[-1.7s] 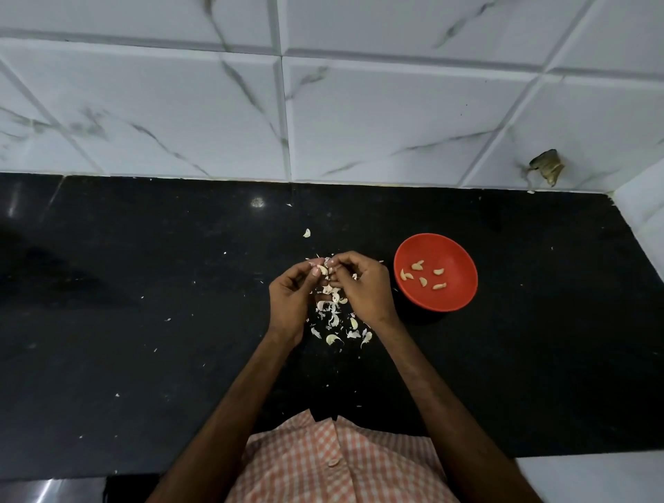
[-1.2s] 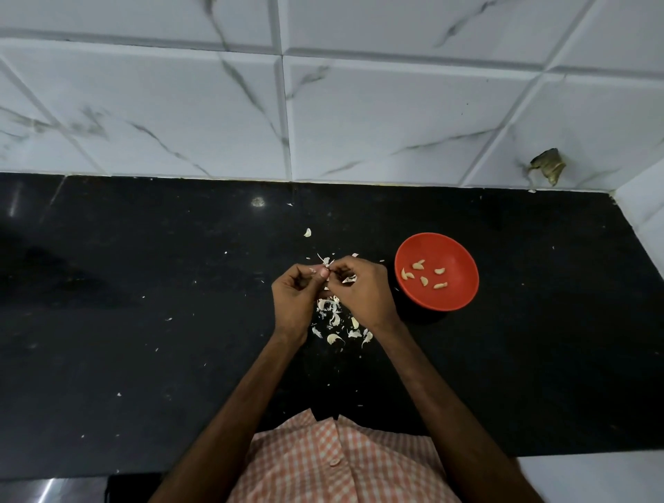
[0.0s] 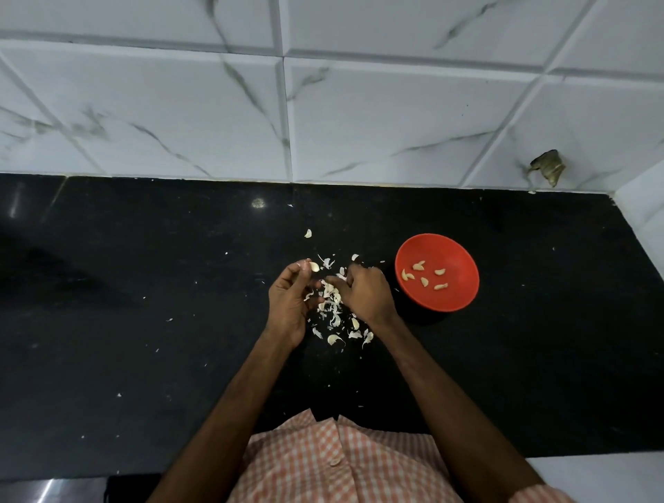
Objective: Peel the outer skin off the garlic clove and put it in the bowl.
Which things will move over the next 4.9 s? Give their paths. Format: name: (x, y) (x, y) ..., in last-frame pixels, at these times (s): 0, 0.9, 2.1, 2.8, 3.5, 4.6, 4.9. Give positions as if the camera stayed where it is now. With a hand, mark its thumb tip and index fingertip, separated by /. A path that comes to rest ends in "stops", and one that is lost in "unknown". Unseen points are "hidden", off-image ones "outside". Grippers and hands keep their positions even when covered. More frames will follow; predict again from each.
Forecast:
garlic clove: (314, 267) (315, 266) (321, 269) (324, 269) (325, 272) stops
left hand: (310, 263)/(314, 265) (315, 265)/(315, 275) (321, 268)/(323, 274) (322, 268)/(322, 273) (324, 270)/(322, 281) (329, 280)/(327, 274) (325, 276)/(324, 266)
right hand: (328, 275)/(351, 286) (328, 276)/(327, 272) (332, 275)/(334, 270) (325, 278)/(327, 281) (327, 280)/(326, 286) (331, 280)/(333, 282) (334, 275)/(333, 277)

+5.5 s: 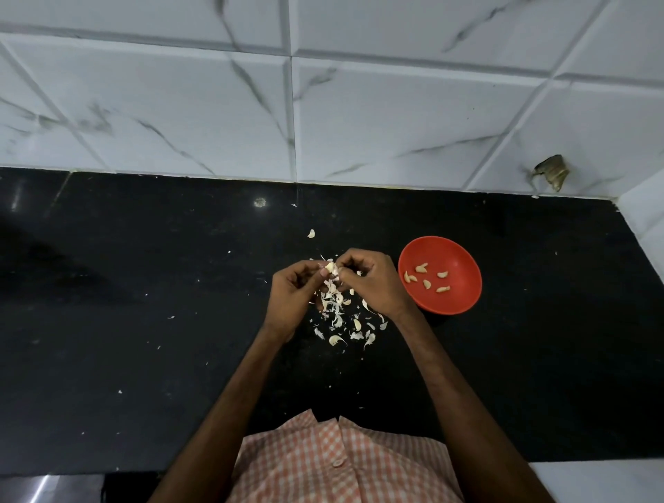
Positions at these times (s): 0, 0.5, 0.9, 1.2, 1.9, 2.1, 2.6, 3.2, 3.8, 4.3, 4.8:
garlic clove: (331, 269) (318, 261) (308, 260) (310, 258) (325, 258) (321, 258) (317, 262) (315, 260) (404, 274) (427, 279) (449, 284)
left hand: (324, 272)/(330, 266) (316, 267)/(322, 265) (310, 262)/(318, 261) (311, 260)/(318, 259) (322, 263)/(324, 263) (322, 264)/(320, 259) (316, 268)/(316, 261) (313, 267)/(315, 256) (401, 273)/(408, 267) (352, 284)/(359, 279) (330, 338)/(334, 334)
right hand: (338, 270)/(335, 273) (339, 273)/(338, 275) (337, 293)/(343, 288) (340, 277)/(338, 267) (329, 262)/(330, 263) (329, 259)/(327, 261) (332, 260)/(331, 258) (349, 288)/(331, 279) (434, 261)/(402, 250) (416, 272)/(414, 256) (362, 316)/(355, 307)

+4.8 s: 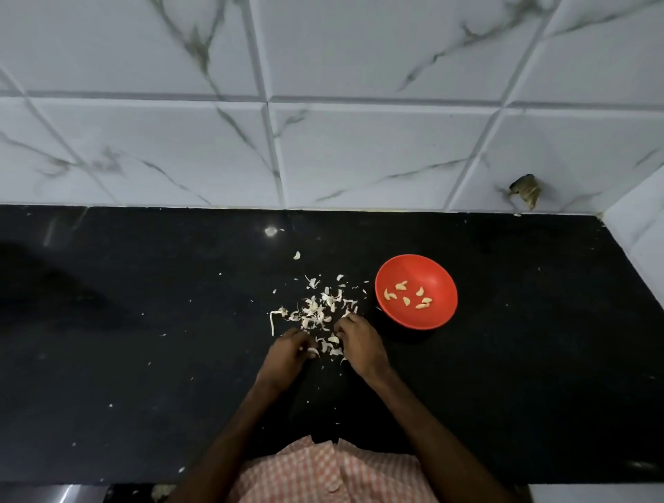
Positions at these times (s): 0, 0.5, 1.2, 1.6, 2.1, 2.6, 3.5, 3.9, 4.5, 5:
garlic clove: (311, 351) (310, 307) (308, 292) (308, 289) (309, 290) (308, 284) (305, 286) (303, 290) (301, 279) (298, 276)
left hand: (311, 355)/(314, 350) (314, 315)/(308, 308) (305, 295)/(307, 288) (307, 293)/(306, 290) (309, 294)/(311, 292) (302, 284)/(307, 282) (300, 285)/(305, 284) (300, 287)/(308, 288) (297, 284)/(304, 278) (296, 281)/(299, 275)
right hand: (341, 333)/(336, 324) (315, 310)/(312, 304) (311, 296)/(308, 302) (315, 293)/(309, 291) (310, 290)/(310, 291) (313, 282)/(309, 284) (312, 287)/(310, 284) (319, 285)/(317, 283) (324, 295)/(325, 291) (324, 294)/(319, 287)

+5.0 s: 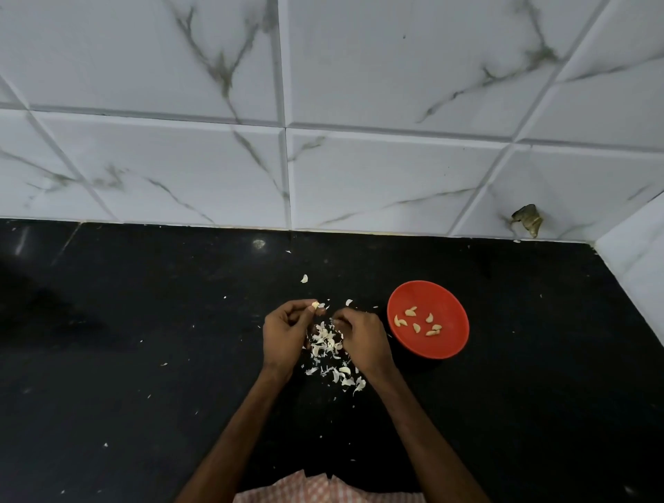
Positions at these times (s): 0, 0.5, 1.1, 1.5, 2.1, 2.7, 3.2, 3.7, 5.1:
garlic clove: (315, 305) (321, 309) (325, 305) (316, 304) hidden hidden (324, 326) (399, 319) (406, 330)
garlic clove: (344, 370) (344, 370) (344, 370) (344, 370) (344, 370) (344, 370) (344, 370) (344, 370) (345, 345)
left hand: (312, 310)/(315, 304) (319, 313)/(319, 312) (319, 309)/(320, 308) (309, 306)/(310, 304) (312, 331)/(305, 327) (302, 338)/(298, 329) (303, 326)/(307, 319) (348, 322)/(356, 313) (345, 360)/(349, 333)
right hand: (338, 322)/(333, 314) (325, 312)/(323, 308) (326, 310)/(333, 295) (343, 299)/(336, 309) (340, 322)/(346, 322) (318, 345)/(317, 328) (321, 332)/(318, 322) (422, 305)/(397, 303) (351, 340)/(347, 343)

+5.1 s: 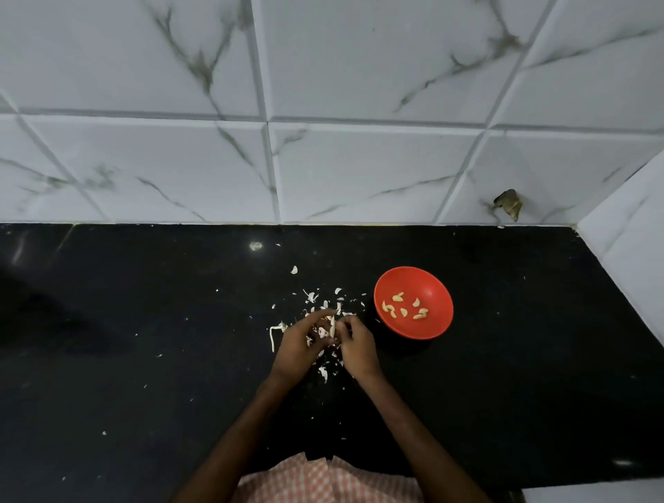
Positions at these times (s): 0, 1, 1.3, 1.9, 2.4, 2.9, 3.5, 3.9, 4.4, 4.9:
garlic clove: (332, 329) (312, 315) (312, 315) (311, 307) (307, 308) (296, 300) (303, 306) stops
left hand: (333, 343)/(335, 317) (308, 323)/(313, 315) (308, 321)/(313, 316) (309, 309)/(311, 303) (300, 308)/(306, 305) (291, 298)/(294, 296) (297, 302)/(301, 306) (299, 306)/(305, 313) (302, 302)/(307, 304) (303, 305)/(305, 303)
right hand: (339, 324)/(334, 327) (317, 318)/(313, 317) (317, 317)/(312, 317) (311, 309)/(314, 311) (313, 313)/(312, 319) (313, 321)/(320, 320) (308, 313)/(307, 315) (316, 311)/(312, 312) (316, 313)/(325, 317) (307, 307)/(308, 309)

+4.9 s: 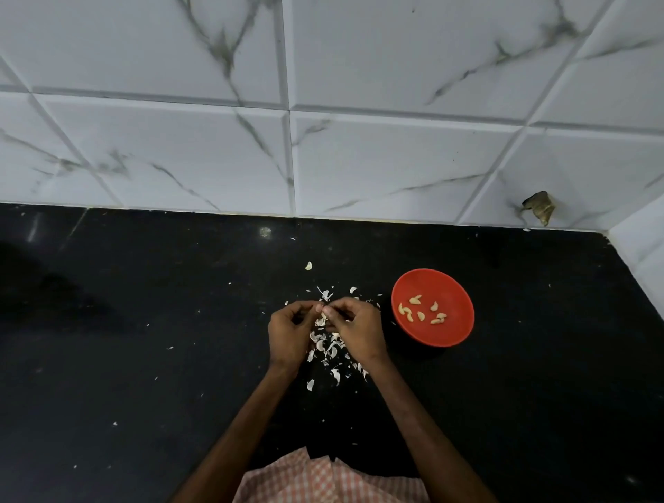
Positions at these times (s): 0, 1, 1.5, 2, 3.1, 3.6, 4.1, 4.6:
left hand: (319, 307)/(321, 305) (320, 309)/(323, 311) (320, 304)/(320, 307) (316, 306)/(317, 304) (328, 305)/(327, 303) (325, 311)/(325, 310) (333, 308)/(330, 304) (330, 308)/(325, 306)
right hand: (323, 309)/(324, 311) (332, 311)/(330, 309) (331, 306)/(328, 300) (332, 302)/(331, 301) (334, 302)/(332, 300) (337, 308)/(333, 308) (337, 305)/(334, 305) (341, 304)/(338, 294)

